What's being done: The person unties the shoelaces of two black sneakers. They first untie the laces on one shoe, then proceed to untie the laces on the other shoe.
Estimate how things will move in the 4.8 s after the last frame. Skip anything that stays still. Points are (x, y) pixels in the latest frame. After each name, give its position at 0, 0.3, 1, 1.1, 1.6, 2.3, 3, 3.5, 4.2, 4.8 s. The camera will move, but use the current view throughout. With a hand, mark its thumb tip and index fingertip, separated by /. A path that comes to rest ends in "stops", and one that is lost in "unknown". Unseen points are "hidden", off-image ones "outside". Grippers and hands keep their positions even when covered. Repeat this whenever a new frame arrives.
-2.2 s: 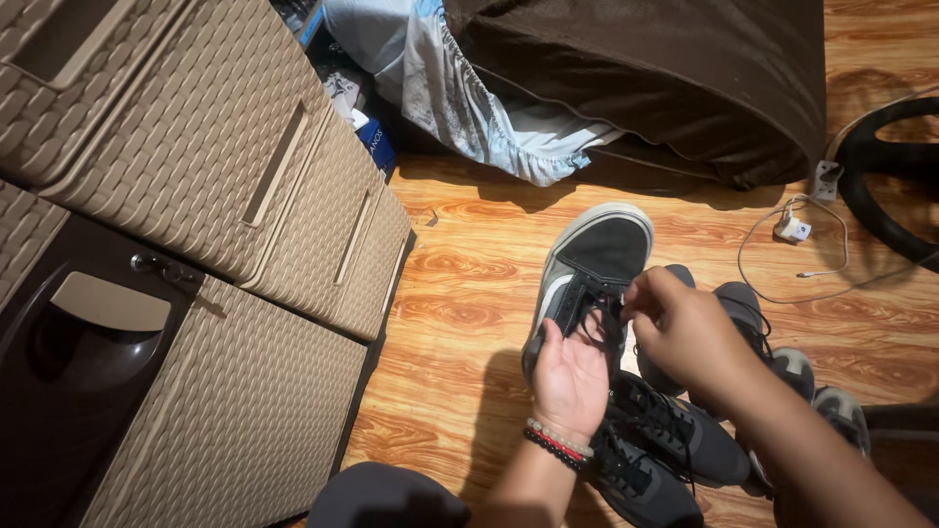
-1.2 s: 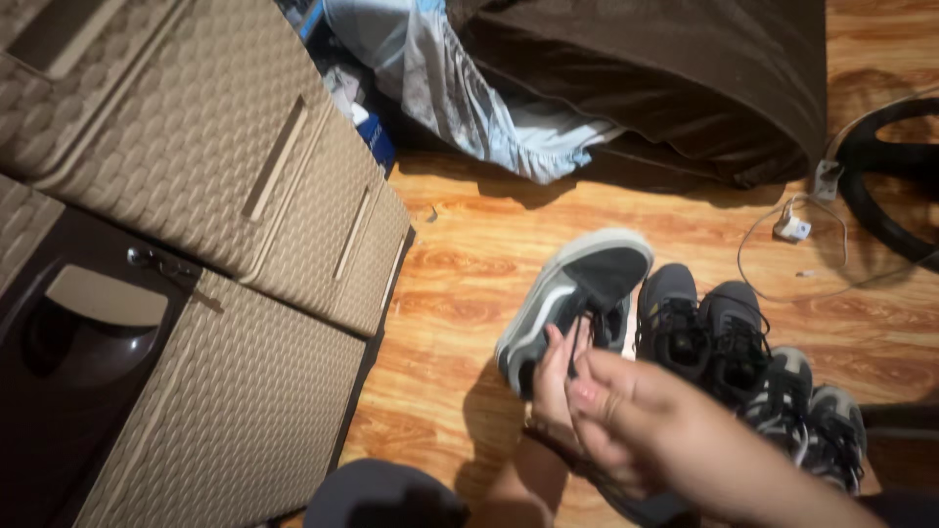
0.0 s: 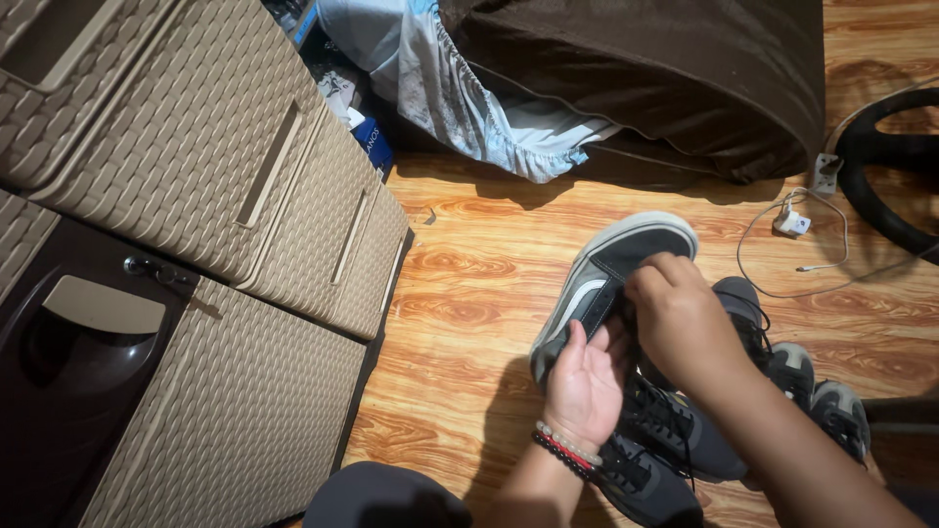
black sneaker with white stripe: (609, 286) (580, 305) (496, 360) (493, 363) (509, 337) (517, 323) stops
black shoelace: (628, 296) (631, 276) (725, 234) (725, 240) (723, 271) (610, 314) (534, 284) (483, 235) (487, 311) (487, 311)
left hand: (571, 319)/(626, 306) (541, 326)/(591, 323) (481, 360)/(518, 357) (476, 360)/(514, 357) (486, 340)/(500, 333) (525, 297)/(531, 296) (528, 222)/(529, 236) (484, 202)/(479, 217) (535, 293)/(537, 293) (599, 319)/(608, 316)
right hand: (637, 294)/(631, 286) (679, 276)/(682, 271) (867, 200)/(866, 216) (869, 198)/(867, 217) (767, 204)/(767, 206) (634, 269)/(629, 272) (629, 391)/(623, 359) (661, 396)/(649, 367) (674, 403)/(655, 374) (677, 381)/(663, 344)

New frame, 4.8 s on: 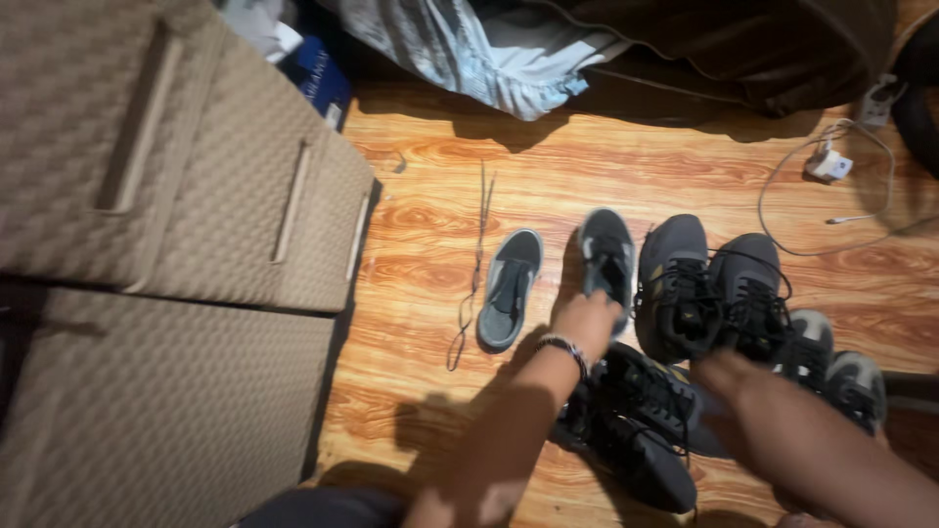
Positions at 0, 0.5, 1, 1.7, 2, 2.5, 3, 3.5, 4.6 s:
black sneaker with white stripe: (606, 264) (656, 291) (668, 320) (776, 268) (713, 283) (705, 285) (743, 292) (674, 276) (718, 258)
black shoelace: (606, 251) (657, 299) (646, 366) (726, 448) (690, 419) (714, 433) (728, 434) (663, 391) (688, 412)
left hand: (604, 319)/(615, 315) (622, 509)/(651, 486) (528, 441)/(648, 420) outside (557, 509)/(718, 514) outside (610, 524)/(753, 527) (523, 484)/(662, 466) (497, 449)/(676, 480)
right hand: (705, 423)/(689, 370) (661, 493)/(644, 459) outside outside outside outside outside outside outside

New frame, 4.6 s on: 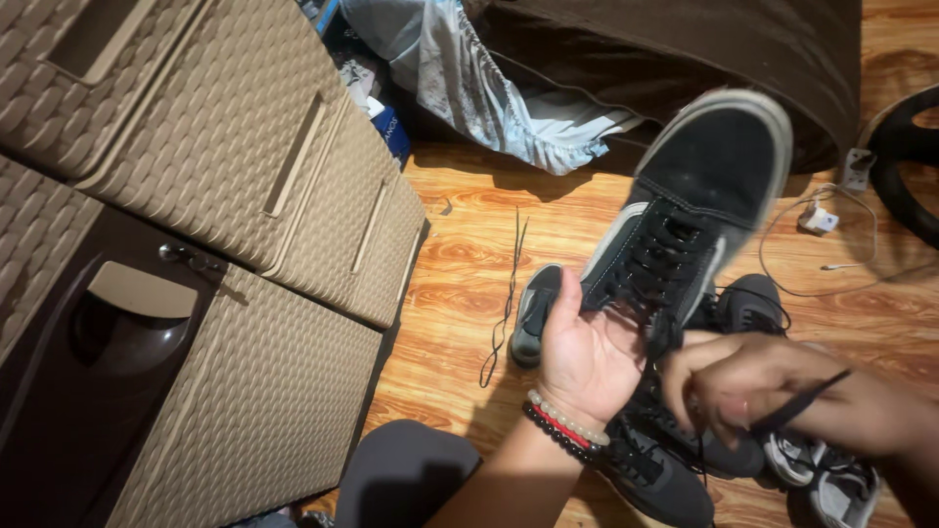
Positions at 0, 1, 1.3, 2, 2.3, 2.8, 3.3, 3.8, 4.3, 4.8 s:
black sneaker with white stripe: (682, 220) (647, 242) (655, 238) (648, 281) (655, 234) (682, 240) (664, 251) (651, 249) (657, 247) (668, 243)
black shoelace: (659, 271) (663, 283) (667, 278) (682, 308) (633, 271) (659, 269) (646, 286) (634, 279) (657, 268) (649, 281)
left hand: (566, 267)/(645, 256) (618, 289)/(655, 287) (616, 291)/(661, 284) (654, 321)/(661, 313) (573, 275)/(625, 261) (595, 293)/(646, 277) (586, 284)/(640, 276) (568, 277)/(616, 262) (590, 285)/(634, 273) (581, 281)/(621, 266)
right hand: (739, 397)/(755, 438) (699, 325)/(682, 332) (704, 313)/(686, 316) (685, 340)/(670, 343) (704, 413)/(659, 409) (651, 337)/(654, 318) (664, 332)/(646, 325) (733, 321)/(732, 335) (632, 340)/(642, 320) (659, 348)/(665, 337)

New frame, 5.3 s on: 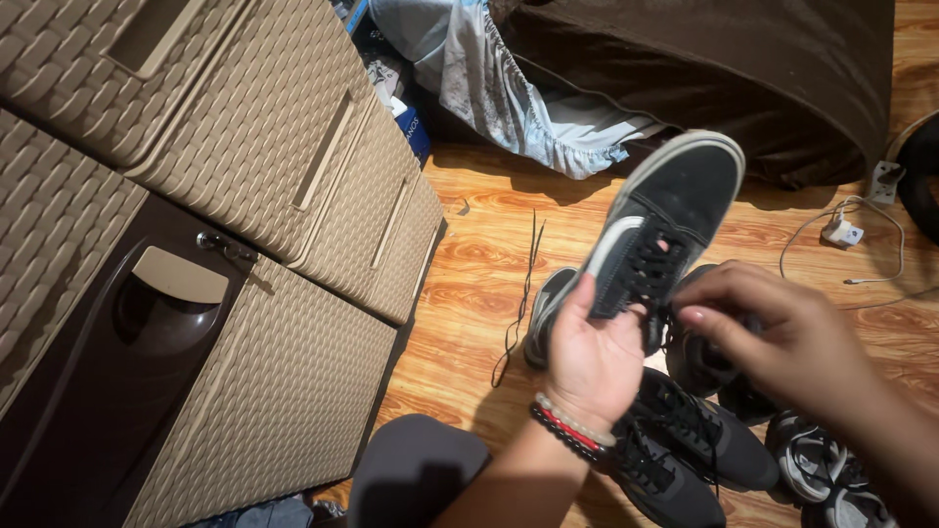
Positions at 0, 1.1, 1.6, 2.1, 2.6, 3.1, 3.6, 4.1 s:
black sneaker with white stripe: (663, 235) (671, 238) (679, 230) (680, 247) (651, 236) (645, 235) (663, 243) (643, 239)
black shoelace: (653, 273) (671, 274) (660, 270) (662, 288) (644, 274) (635, 264) (657, 270) (636, 264)
left hand: (583, 274)/(627, 254) (613, 286)/(655, 282) (594, 281)/(631, 259) (600, 287)/(631, 275) (571, 270)/(610, 257) (575, 273)/(609, 253) (592, 283)/(624, 271) (573, 277)/(607, 260)
right hand: (690, 325)/(686, 315) (672, 367)/(648, 353) (692, 341)/(684, 304) (691, 335)/(695, 333) (771, 300)/(769, 324) (746, 274)/(763, 243) (657, 341)/(668, 333) (663, 314)/(659, 299)

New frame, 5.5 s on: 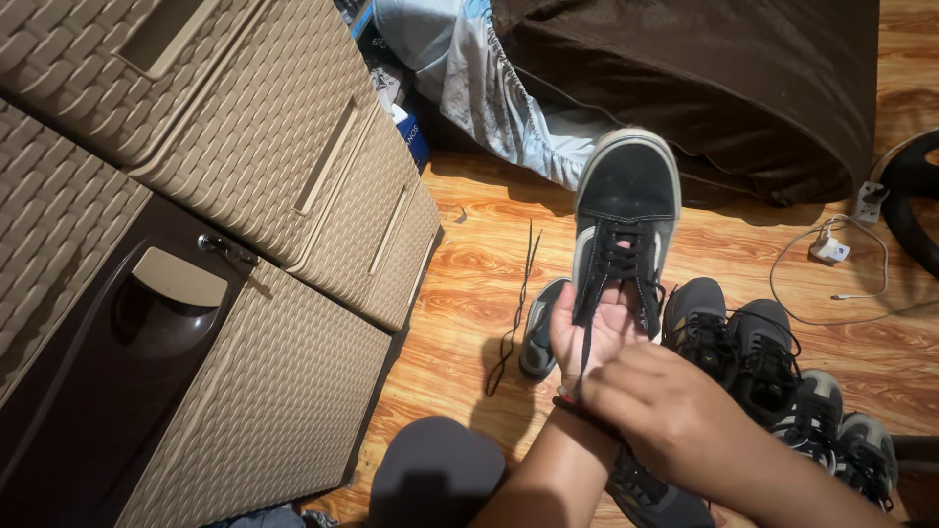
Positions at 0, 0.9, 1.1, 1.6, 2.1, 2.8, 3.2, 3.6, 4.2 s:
black sneaker with white stripe: (624, 232) (674, 240) (672, 241) (631, 222) (676, 233) (676, 240) (677, 240) (629, 231) (651, 240)
black shoelace: (616, 271) (662, 269) (659, 271) (629, 268) (663, 267) (664, 273) (666, 277) (623, 265) (645, 271)
left hand: (566, 285)/(611, 256) (610, 304)/(648, 277) (610, 303)/(652, 277) (575, 282)/(609, 249) (610, 298)/(647, 276) (603, 298)/(635, 275) (600, 294)/(631, 272) (568, 282)/(598, 251) (587, 288)/(619, 271)
right hand: (601, 414)/(570, 384) (663, 309)/(661, 290) (662, 311)/(667, 297) (678, 319)/(686, 300) (681, 314)/(679, 306) (665, 329)/(672, 299) (680, 317)/(695, 306) (755, 277)/(775, 266) (673, 314)/(687, 304)

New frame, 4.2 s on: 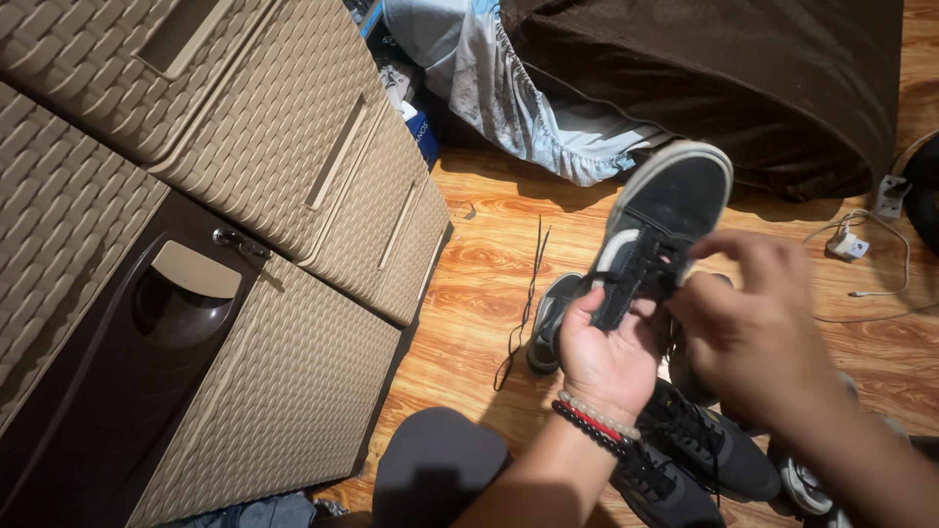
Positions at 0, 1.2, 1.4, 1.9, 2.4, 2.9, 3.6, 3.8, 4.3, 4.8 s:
black sneaker with white stripe: (657, 238) (639, 244) (627, 236) (635, 236) (645, 236) (678, 244) (674, 243) (664, 229) (614, 239) (637, 246)
black shoelace: (650, 268) (640, 276) (627, 281) (620, 280) (638, 275) (667, 270) (663, 277) (644, 280) (637, 272) (630, 269)
left hand: (594, 285)/(625, 268) (591, 291)/(633, 281) (578, 285)/(621, 270) (577, 288)/(609, 262) (584, 289)/(615, 268) (608, 304)/(637, 283) (594, 294)/(614, 280) (573, 286)/(611, 258) (551, 281)/(582, 254) (582, 290)/(619, 268)
right hand: (678, 311)/(692, 302) (637, 347)/(626, 338) (645, 367)/(634, 355) (607, 404)/(571, 387) (696, 365)/(688, 337) (663, 301)/(675, 290) (676, 319)/(678, 298) (731, 313)/(722, 327) (787, 259)/(779, 282) (625, 308)/(635, 285)

